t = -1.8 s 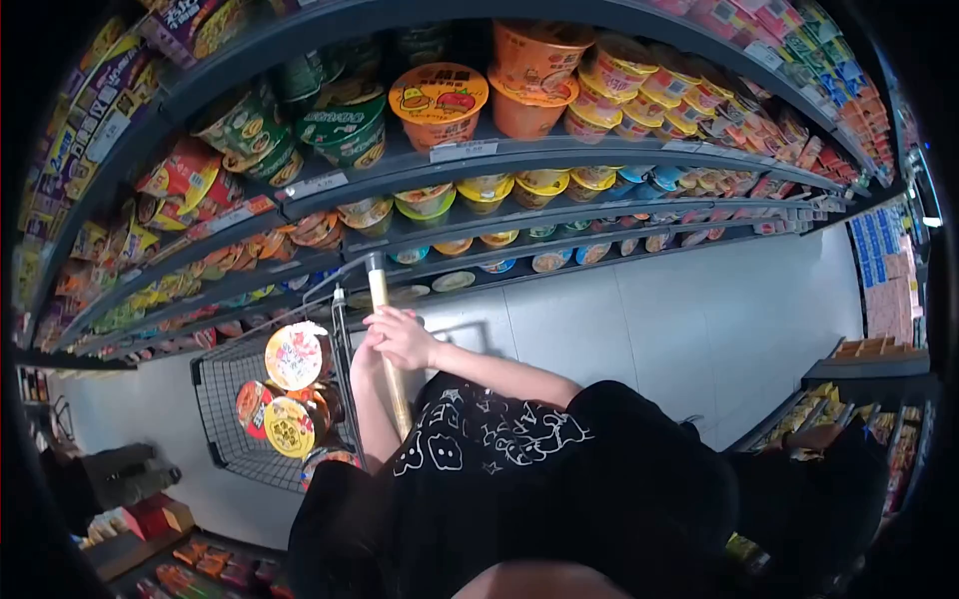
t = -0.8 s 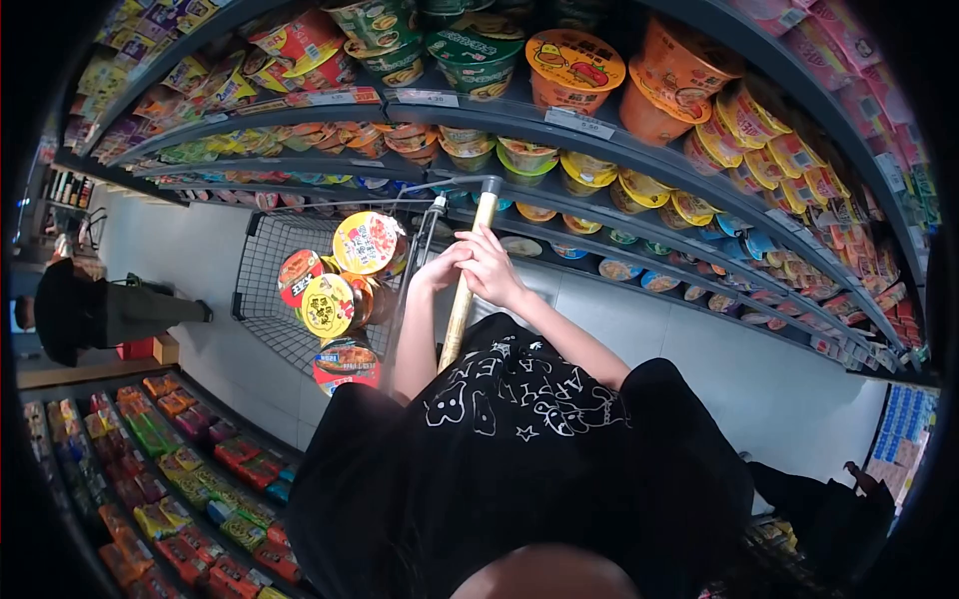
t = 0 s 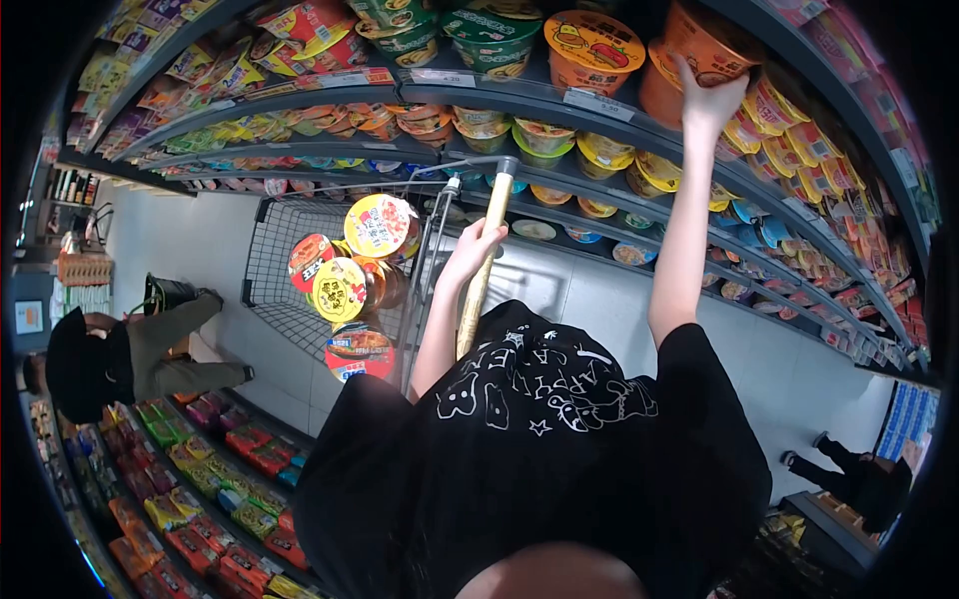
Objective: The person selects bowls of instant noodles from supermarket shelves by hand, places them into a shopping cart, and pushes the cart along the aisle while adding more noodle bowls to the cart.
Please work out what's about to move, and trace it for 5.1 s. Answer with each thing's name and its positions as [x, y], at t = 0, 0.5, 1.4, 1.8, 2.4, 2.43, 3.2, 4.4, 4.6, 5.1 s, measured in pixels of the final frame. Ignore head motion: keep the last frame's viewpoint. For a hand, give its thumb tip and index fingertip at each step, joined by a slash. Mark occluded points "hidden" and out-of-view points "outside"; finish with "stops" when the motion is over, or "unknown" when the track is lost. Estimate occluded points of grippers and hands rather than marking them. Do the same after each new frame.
orange tomato beef noodle bowl: [707, 45] [698, 98] [594, 255] [584, 260] [570, 260] [570, 260] [554, 260] [554, 257] [554, 265] [567, 260]
left hand: [503, 229]/[503, 230] [504, 229]/[491, 214] [558, 239]/[555, 202] [557, 232]/[556, 197] [549, 237]/[544, 203] [550, 238]/[544, 205] [521, 226]/[538, 196] [517, 224]/[535, 196] [516, 223]/[546, 205] [525, 227]/[544, 220]
right hand: [680, 61]/[740, 70] [652, 129]/[736, 129] [628, 283]/[594, 256] [611, 285]/[590, 256] [594, 285]/[587, 258] [593, 285]/[588, 258] [593, 280]/[590, 253] [594, 278]/[589, 250] [601, 277]/[588, 252] [617, 277]/[582, 254]

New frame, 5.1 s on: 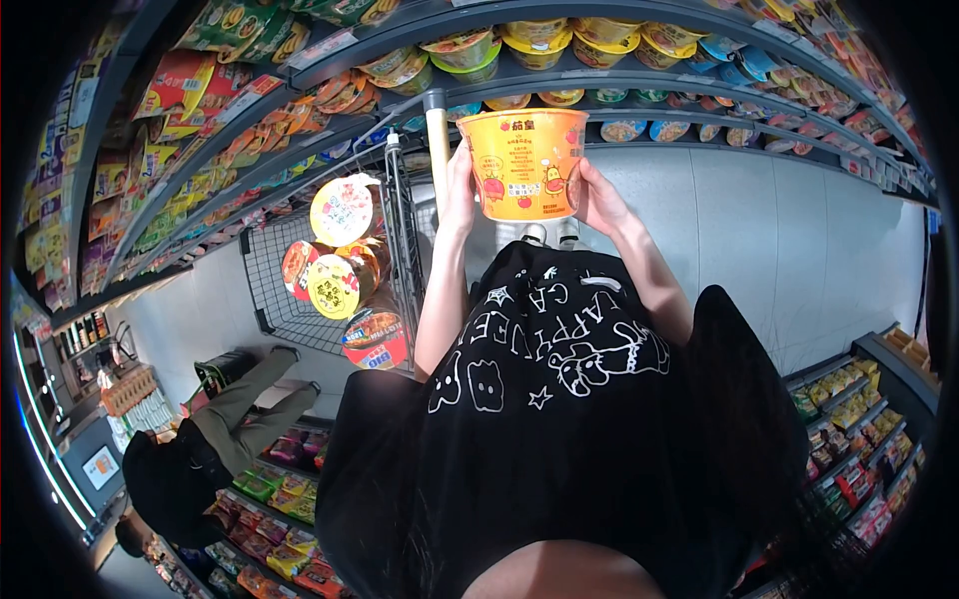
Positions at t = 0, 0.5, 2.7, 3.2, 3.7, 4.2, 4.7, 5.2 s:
orange tomato beef noodle bowl: [523, 163] [520, 161] [567, 183] [568, 185] [559, 160] [543, 148] [537, 183] [532, 175]
left hand: [461, 149]/[484, 132] [466, 145]/[471, 116] [526, 217]/[520, 145] [528, 220]/[522, 145] [522, 197]/[517, 137] [487, 144]/[493, 126] [462, 142]/[485, 163] [447, 142]/[472, 148]
right hand: [585, 160]/[540, 150] [560, 174]/[558, 130] unknown

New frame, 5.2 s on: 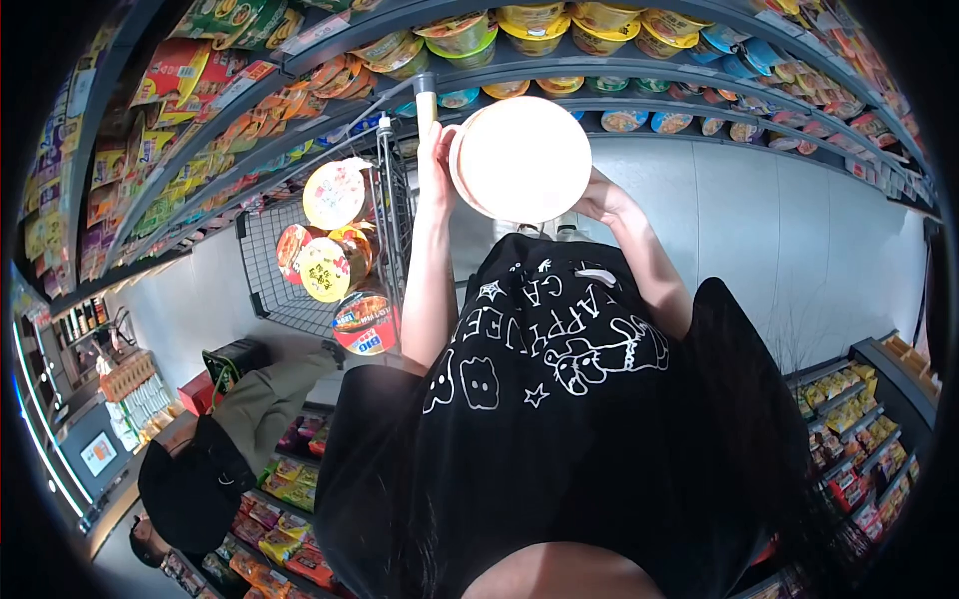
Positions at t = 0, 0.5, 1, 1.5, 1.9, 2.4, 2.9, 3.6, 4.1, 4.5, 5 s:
orange tomato beef noodle bowl: [520, 159] [533, 175] [540, 130] [545, 137] [534, 138] [522, 139] [276, 286] [289, 303] [310, 289] [308, 288] [298, 283]
left hand: [436, 126]/[461, 131] [471, 127]/[498, 134] [472, 149]/[480, 109] [491, 166]/[490, 119] [470, 153]/[480, 127] [457, 175]/[474, 136] [275, 329]/[274, 320] [296, 303]/[270, 305] [310, 289]/[301, 289] [319, 274]/[307, 278] [325, 268]/[318, 269]
right hand: [563, 190]/[536, 156] [577, 132]/[545, 137] [586, 128]/[549, 118] [597, 130]/[564, 104] [598, 125]/[559, 106] [575, 129]/[558, 120] [394, 271]/[367, 250] [401, 279]/[358, 259] [401, 271]/[364, 254] [389, 271]/[353, 252] [392, 270]/[353, 250]

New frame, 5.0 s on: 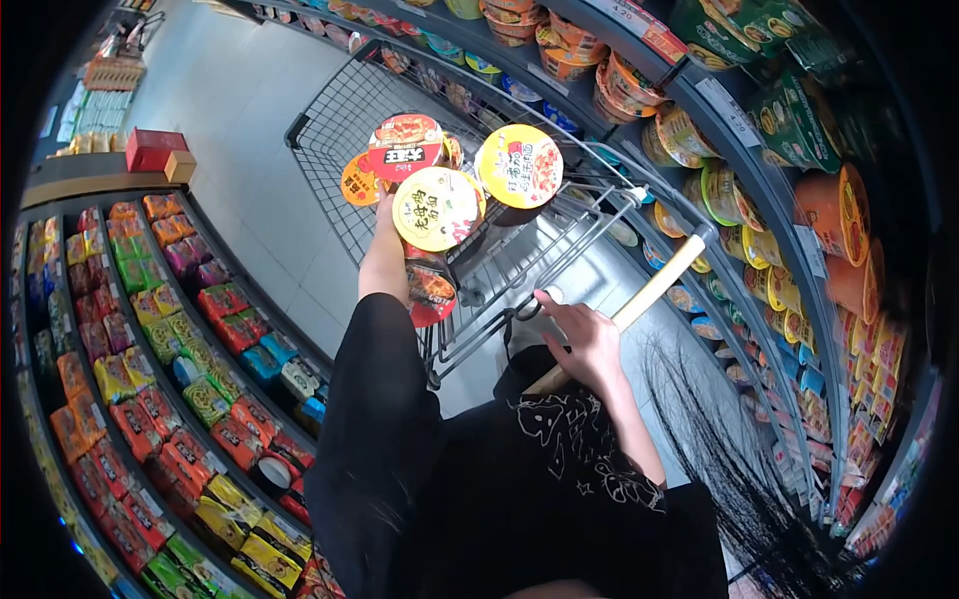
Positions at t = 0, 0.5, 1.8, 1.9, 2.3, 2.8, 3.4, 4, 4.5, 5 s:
metal shopping cart: [450, 207] [450, 207] [450, 207] [450, 207] [450, 207] [450, 207] [450, 207] [450, 207] [325, 150] [291, 132]
orange tomato beef noodle bowl: [363, 180] [363, 180] [363, 180] [363, 180] [363, 180] [363, 180] [363, 180] [363, 180] [363, 180] [249, 150]
yellow chicken noodle bowl: [436, 208] [433, 202] [324, 269] [326, 265] [324, 250] [310, 222] [289, 208] [339, 133] [304, 135] [272, 127]
orange tomato noodle bowl: hidden hidden [375, 255] [372, 251] [323, 213] [290, 133] [224, 128] [224, 128] [224, 128] [189, 124]
red BIG noodle bowl: [427, 292] [427, 292] [427, 292] [427, 292] [427, 292] [427, 292] [427, 292] [427, 292] [313, 213] [280, 198]
noodle bowl with yellow and white tomato lid: [518, 166] [518, 166] [518, 166] [518, 166] [518, 166] [518, 166] [518, 166] [416, 93] [379, 86] [338, 77]
left hand: [404, 193]/[393, 183] [393, 174]/[390, 181] [324, 293]/[328, 282] [326, 289]/[328, 279] [320, 274]/[324, 265] [304, 248]/[311, 241] [281, 234]/[285, 231] [321, 141]/[322, 143] [323, 174]/[316, 162] [303, 173]/[292, 160]
right hand: [555, 338]/[547, 291] [546, 330]/[535, 288] [453, 192]/[447, 179] [454, 186]/[443, 175] [425, 139]/[414, 140] [324, 105]/[323, 105] [322, 90]/[319, 78] [382, 90]/[370, 60] [361, 91]/[349, 58] [297, 167]/[280, 156]

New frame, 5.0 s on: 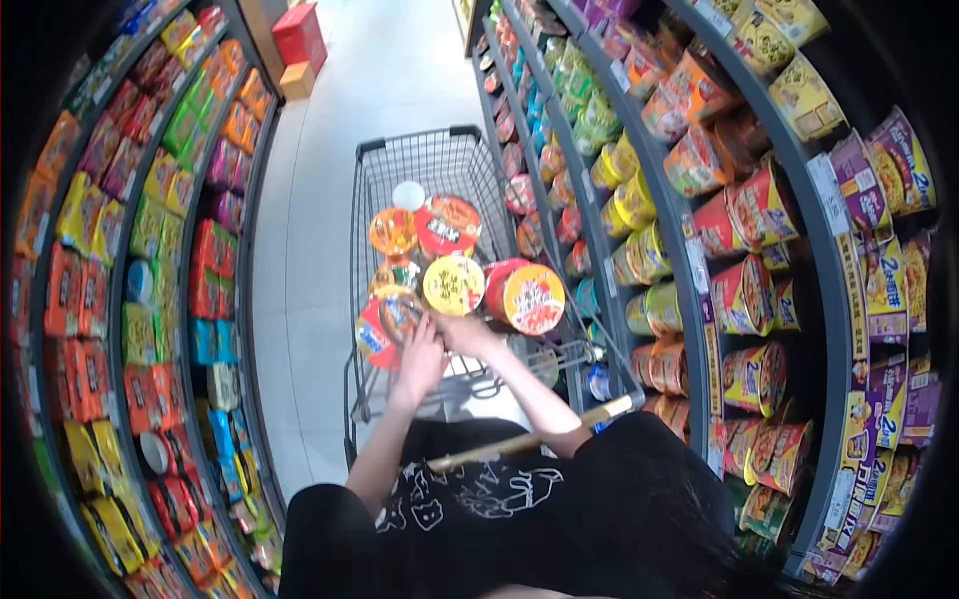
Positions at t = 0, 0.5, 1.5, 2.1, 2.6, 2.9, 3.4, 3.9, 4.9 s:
metal shopping cart: [442, 270] [421, 200] [409, 78] [416, 22] outside outside outside outside outside
orange tomato beef noodle bowl: [393, 232] [381, 180] [381, 69] [395, 15] outside outside outside stops
yellow chicken noodle bowl: [454, 285] [418, 199] [405, 54] [418, 3] outside outside stops
orange tomato noodle bowl: [409, 196] [380, 110] [388, 9] outside outside outside outside stops
red BIG noodle bowl: [390, 329] [368, 260] [362, 100] [384, 26] outside outside outside stops
noodle bowl with yellow and white tomato lid: [532, 298] [504, 240] [469, 95] [464, 26] outside outside outside stops
left hand: [444, 360]/[442, 334] [416, 268]/[408, 264] [398, 82]/[399, 82] [414, 11]/[412, 14] outside outside outside outside outside
right hand: [437, 339]/[430, 305] [417, 287]/[421, 284] [400, 86]/[406, 86] [414, 18]/[417, 21] outside outside outside stops

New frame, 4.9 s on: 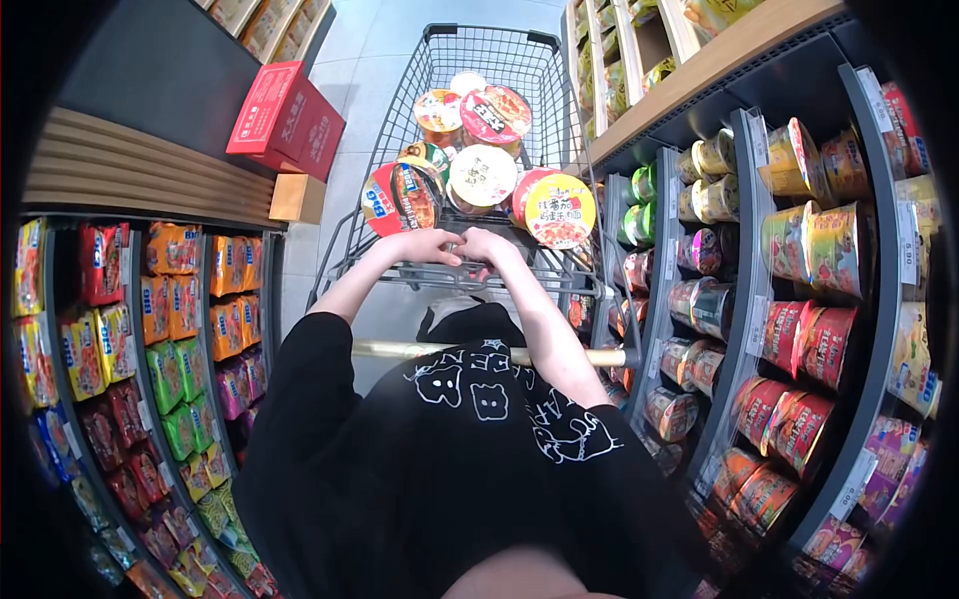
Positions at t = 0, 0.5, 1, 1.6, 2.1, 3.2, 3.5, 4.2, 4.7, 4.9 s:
metal shopping cart: [479, 165] [491, 157] [566, 137] [566, 137] [516, 82] [503, 85] [469, 87] [484, 103] [510, 111] [518, 99]
red BIG noodle bowl: [402, 199] [402, 194] [424, 171] [514, 132] [818, 3] hidden hidden hidden hidden hidden
yellow chicken noodle bowl: hidden hidden hidden [415, 137] [415, 137] [415, 137] [415, 137] [423, 147] [450, 118] [506, 138]
left hand: [460, 267]/[464, 244] [453, 258]/[455, 227] [458, 217]/[471, 200] [488, 173]/[452, 106] [537, 195]/[547, 148] [534, 194]/[548, 171] [528, 195]/[540, 174] [416, 126]/[418, 114] [420, 101]/[411, 103] [462, 112]/[454, 117]
right hand: [456, 254]/[460, 255] [433, 204]/[435, 175] [436, 187]/[449, 167] [521, 178]/[556, 127] [777, 61]/[847, 62] unknown

